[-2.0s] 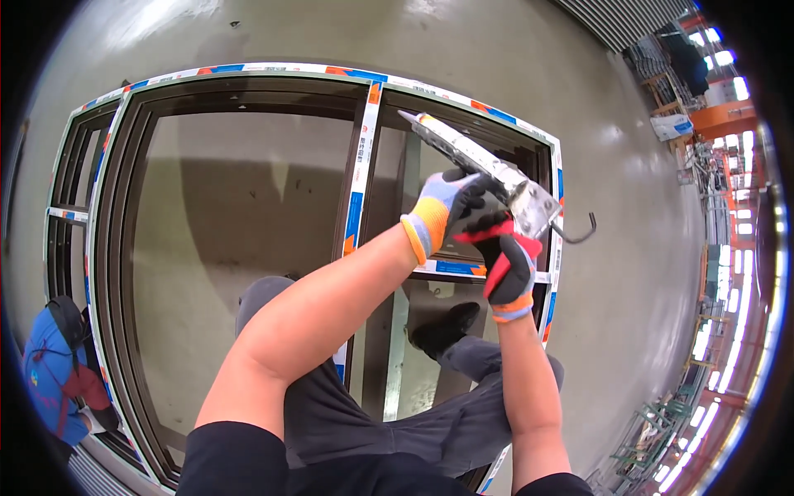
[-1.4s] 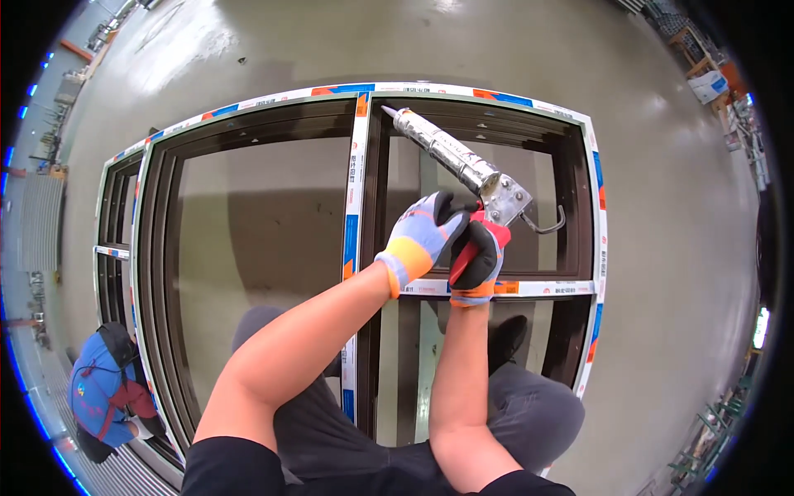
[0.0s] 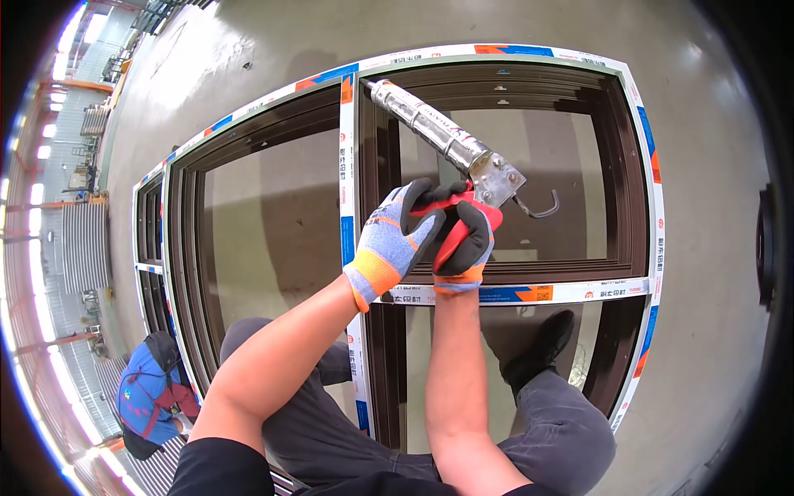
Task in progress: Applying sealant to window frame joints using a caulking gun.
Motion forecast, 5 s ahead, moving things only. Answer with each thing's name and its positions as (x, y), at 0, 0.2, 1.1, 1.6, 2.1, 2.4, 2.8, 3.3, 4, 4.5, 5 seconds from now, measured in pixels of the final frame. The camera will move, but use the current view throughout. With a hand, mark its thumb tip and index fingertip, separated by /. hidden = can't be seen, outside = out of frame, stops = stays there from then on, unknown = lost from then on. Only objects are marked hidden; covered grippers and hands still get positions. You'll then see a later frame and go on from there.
silver caulking gun with red handle: (473, 162) (474, 162) (478, 156) (477, 154) (503, 169) (483, 165) stops
left hand: (436, 218)/(425, 185) (438, 219)/(426, 186) (443, 222)/(434, 195) (442, 220)/(436, 193) (431, 224)/(428, 198) (417, 220)/(413, 189) (416, 223)/(407, 192) (415, 224)/(410, 196) (422, 227)/(416, 201) (417, 226)/(416, 204) (424, 226)/(423, 210)
right hand: (466, 207)/(457, 187) (466, 207)/(457, 185) (475, 203)/(456, 202) (464, 203)/(452, 220) (490, 213)/(480, 192) (472, 197)/(467, 181) (463, 196)/(458, 181) (464, 196)/(455, 183) (467, 196)/(457, 186) stops

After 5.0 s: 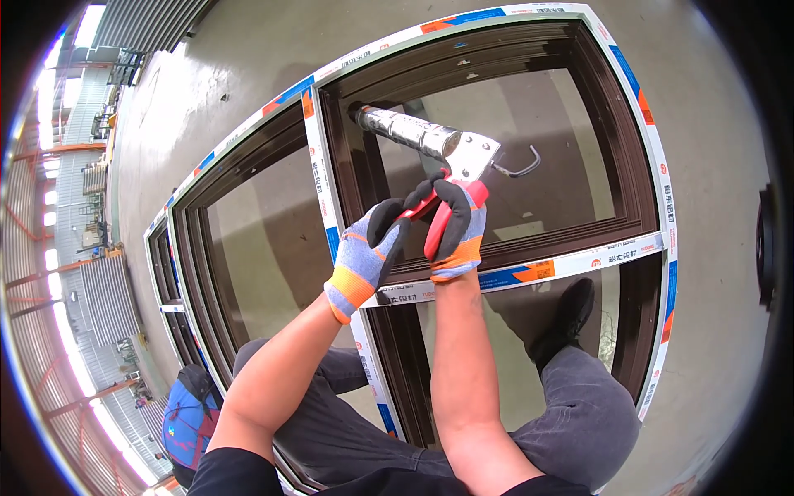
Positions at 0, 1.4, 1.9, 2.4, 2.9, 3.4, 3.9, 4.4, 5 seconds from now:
silver caulking gun with red handle: (448, 146) (454, 153) (449, 152) (449, 153) (453, 153) (452, 152) (458, 138) (526, 192) (565, 135)
left hand: (405, 223)/(404, 207) (397, 225)/(389, 198) (396, 224)/(388, 198) (398, 225)/(391, 200) (406, 229)/(402, 210) (405, 229)/(401, 211) (425, 224)/(427, 205) (516, 329)/(515, 288) (513, 328)/(511, 282)
right hand: (443, 186)/(431, 179) (439, 180)/(432, 172) (436, 178)/(429, 175) (435, 178)/(429, 181) (442, 180)/(435, 176) (433, 181)/(429, 185) (443, 189)/(441, 180) (546, 268)/(558, 220) (588, 203)/(593, 158)

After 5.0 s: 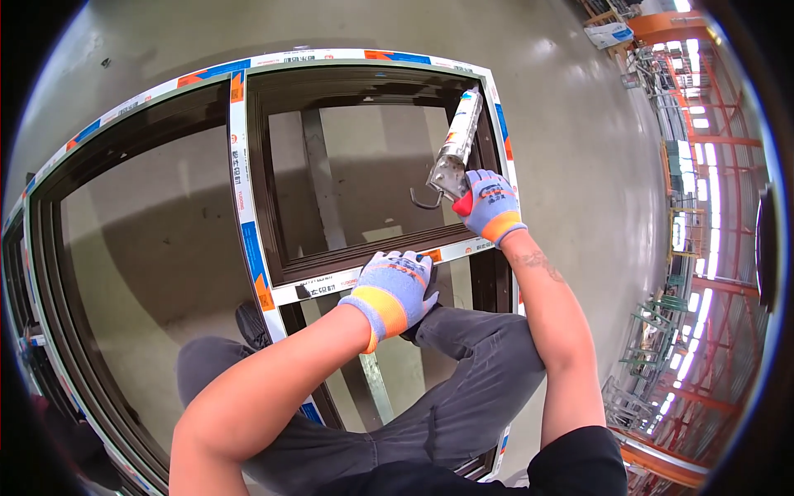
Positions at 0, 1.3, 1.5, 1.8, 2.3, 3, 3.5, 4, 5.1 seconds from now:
right hand: (463, 209)/(470, 179) (460, 198)/(466, 169) (459, 197)/(465, 168) (460, 198)/(469, 168) (460, 205)/(465, 173) (455, 204)/(459, 181) (454, 196)/(461, 176) stops

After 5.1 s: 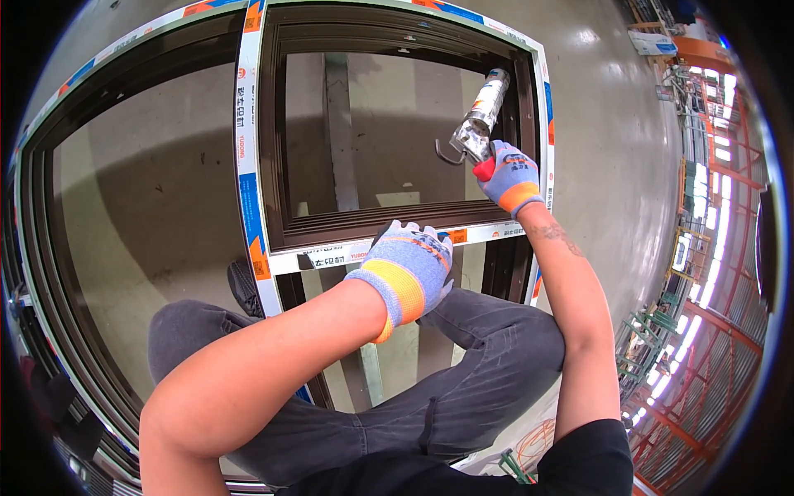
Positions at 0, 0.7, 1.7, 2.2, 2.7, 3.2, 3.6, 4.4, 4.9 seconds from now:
silver caulking gun with red handle: (475, 128) (474, 125) (458, 132) (461, 127) (457, 127) (458, 123) (460, 125) (458, 115) (456, 138)
left hand: (446, 280)/(429, 251) (443, 283)/(428, 249) (431, 278)/(415, 249) (429, 278)/(413, 250) (429, 275)/(412, 247) (426, 275)/(411, 248) (427, 276)/(411, 249) (426, 272)/(409, 240) (468, 212)/(453, 181)
right hand: (481, 171)/(493, 151) (477, 173)/(490, 147) (465, 171)/(477, 152) (467, 166)/(480, 150) (464, 165)/(476, 149) (464, 162)/(476, 143) (464, 163)/(477, 147) (459, 154)/(473, 133) (418, 177)/(429, 173)

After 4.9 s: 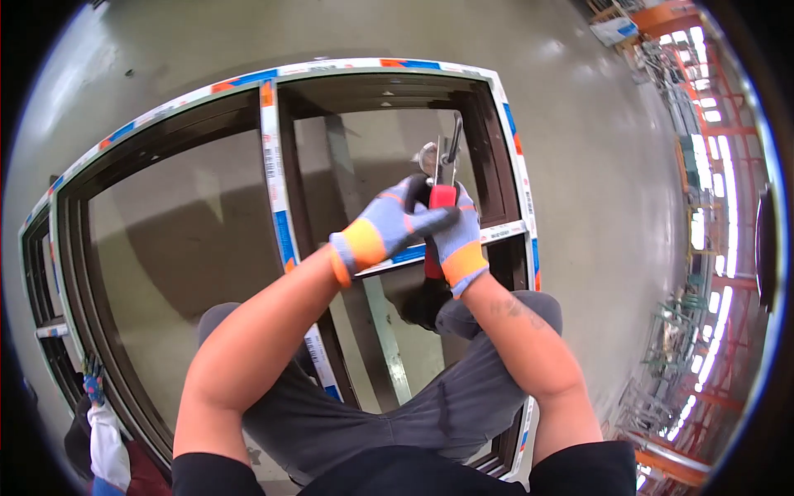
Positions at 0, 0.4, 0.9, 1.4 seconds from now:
silver caulking gun with red handle: (439, 167) (462, 152) (453, 125) (449, 110)
left hand: (450, 212)/(441, 197) (479, 199)/(467, 183) (455, 174)/(456, 160) (431, 148)/(435, 153)
right hand: (419, 200)/(427, 197) (451, 187)/(455, 162) (441, 191)/(465, 138) (482, 148)/(497, 105)

